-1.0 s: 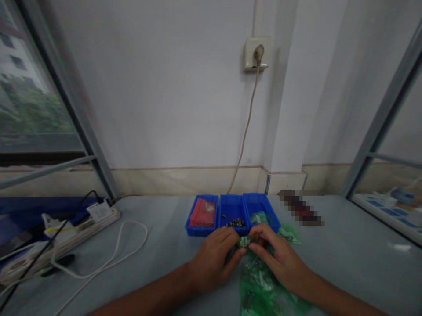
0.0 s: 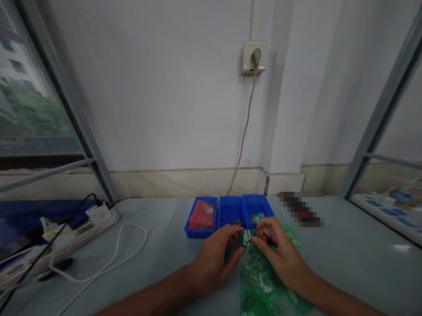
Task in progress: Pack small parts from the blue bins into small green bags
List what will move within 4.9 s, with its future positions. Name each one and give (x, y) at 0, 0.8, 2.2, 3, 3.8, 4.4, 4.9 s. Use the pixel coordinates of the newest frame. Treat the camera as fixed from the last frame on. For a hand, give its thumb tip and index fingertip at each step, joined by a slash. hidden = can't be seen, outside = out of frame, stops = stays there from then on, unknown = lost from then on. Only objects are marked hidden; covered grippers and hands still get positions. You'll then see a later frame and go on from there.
small folded green bag of parts: (247, 238) (248, 238) (246, 245) (246, 242) (247, 244) (247, 248) (247, 249)
left hand: (239, 251)/(243, 231) (240, 251)/(244, 232) (243, 256)/(248, 243) (244, 259)/(247, 237) (244, 262)/(248, 240) (247, 268)/(249, 246) (247, 269)/(249, 248)
right hand: (255, 235)/(257, 231) (254, 236)/(254, 229) (250, 243)/(247, 240) (251, 241)/(249, 236) (251, 243)/(248, 238) (249, 244)/(248, 244) (249, 243)/(247, 244)

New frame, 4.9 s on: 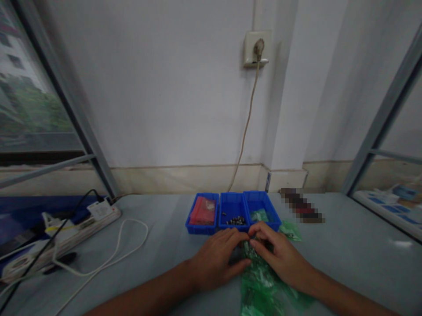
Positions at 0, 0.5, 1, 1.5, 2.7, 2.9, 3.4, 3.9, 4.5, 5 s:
left hand: (248, 265)/(250, 244) (248, 266)/(250, 246) (248, 266)/(249, 245) (249, 269)/(250, 248) (247, 258)/(248, 238) (249, 258)/(248, 240) (239, 240)/(245, 238) (243, 251)/(247, 234) (241, 240)/(246, 235) (246, 250)/(248, 236)
right hand: (250, 240)/(248, 241) (250, 241)/(248, 241) (249, 241)/(249, 242) (249, 243)/(248, 245) (255, 234)/(252, 241) (254, 236)/(253, 242) (248, 253)/(248, 241) (250, 243)/(249, 236) (249, 246)/(247, 239) (251, 237)/(250, 243)

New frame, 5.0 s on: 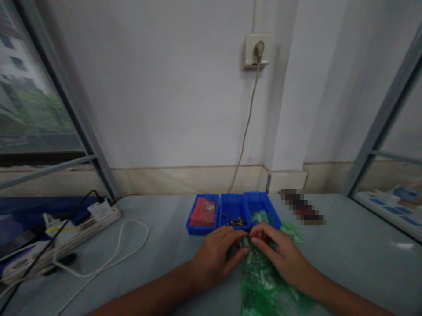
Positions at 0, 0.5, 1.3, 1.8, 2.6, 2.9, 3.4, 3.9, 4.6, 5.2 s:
left hand: (247, 252)/(249, 238) (246, 251)/(249, 237) (245, 248)/(248, 232) (244, 249)/(246, 229) (243, 251)/(247, 229) (248, 264)/(247, 230) (241, 241)/(239, 250) (241, 244)/(245, 234) (239, 248)/(246, 242) (244, 248)/(243, 250)
right hand: (252, 238)/(251, 244) (254, 236)/(251, 238) (250, 247)/(248, 232) (250, 240)/(253, 245) (250, 242)/(251, 243) (251, 238)/(252, 243) (248, 251)/(250, 246) (251, 240)/(253, 242) (253, 239)/(252, 246) (251, 241)/(250, 244)

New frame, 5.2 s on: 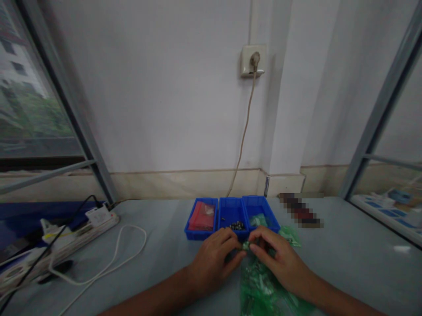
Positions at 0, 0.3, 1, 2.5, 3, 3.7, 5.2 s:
left hand: (243, 253)/(241, 255) (242, 254)/(244, 249) (240, 255)/(244, 248) (239, 248)/(240, 253) (239, 250)/(244, 240) (235, 254)/(246, 232) (240, 249)/(243, 249)
right hand: (250, 245)/(249, 248) (251, 241)/(251, 247) (253, 240)/(254, 254) (249, 245)/(251, 243) (250, 243)/(251, 248) (250, 241)/(247, 227) (252, 241)/(252, 248)

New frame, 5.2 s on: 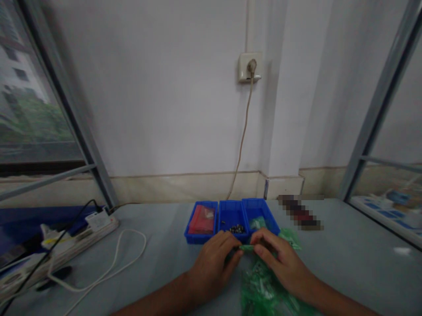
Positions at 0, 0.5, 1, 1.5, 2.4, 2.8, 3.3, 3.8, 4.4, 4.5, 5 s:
small folded green bag of parts: (246, 248) (247, 243) (250, 238) (251, 233) (259, 219) stops
crinkled green plastic bag: (258, 284) (258, 284) (258, 284) (258, 284) (258, 284) (258, 284) (253, 279) (249, 270) (242, 261) (242, 261) (244, 254)
left hand: (240, 253)/(243, 253) (241, 251)/(239, 258) (241, 255)/(248, 246) (241, 258)/(248, 240) (260, 310)/(257, 270) outside/(260, 271) (252, 284)/(250, 266) (245, 259)/(249, 258) (241, 250)/(244, 247) (241, 249)/(244, 246) (249, 264)/(245, 248)
right hand: (253, 245)/(252, 252) (253, 243)/(253, 237) (256, 236)/(253, 237) (254, 240)/(254, 242) (264, 226)/(261, 219) (258, 232)/(256, 221) (258, 231)/(257, 219) (254, 250)/(249, 250) (251, 257)/(253, 257) (252, 256)/(254, 261) (256, 247)/(257, 252)

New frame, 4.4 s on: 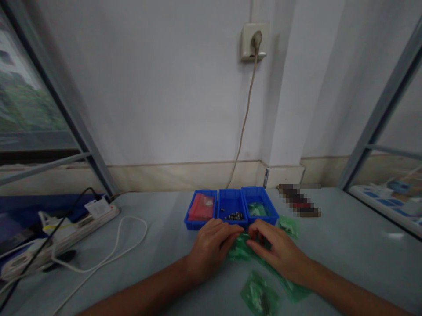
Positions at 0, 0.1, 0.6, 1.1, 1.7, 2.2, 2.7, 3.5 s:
left hand: (239, 236)/(243, 233) (239, 235)/(242, 232) (247, 248)/(243, 233) (242, 242)/(239, 244) (242, 242)/(239, 244) (242, 244)/(237, 248) (243, 245)/(235, 251) (244, 247)/(234, 252)
right hand: (249, 241)/(251, 242) (250, 241)/(252, 245) (254, 232)/(255, 237) (250, 238)/(252, 241) (249, 241)/(255, 247) (251, 239)/(250, 241) (252, 237)/(249, 234) (251, 238)/(251, 238)

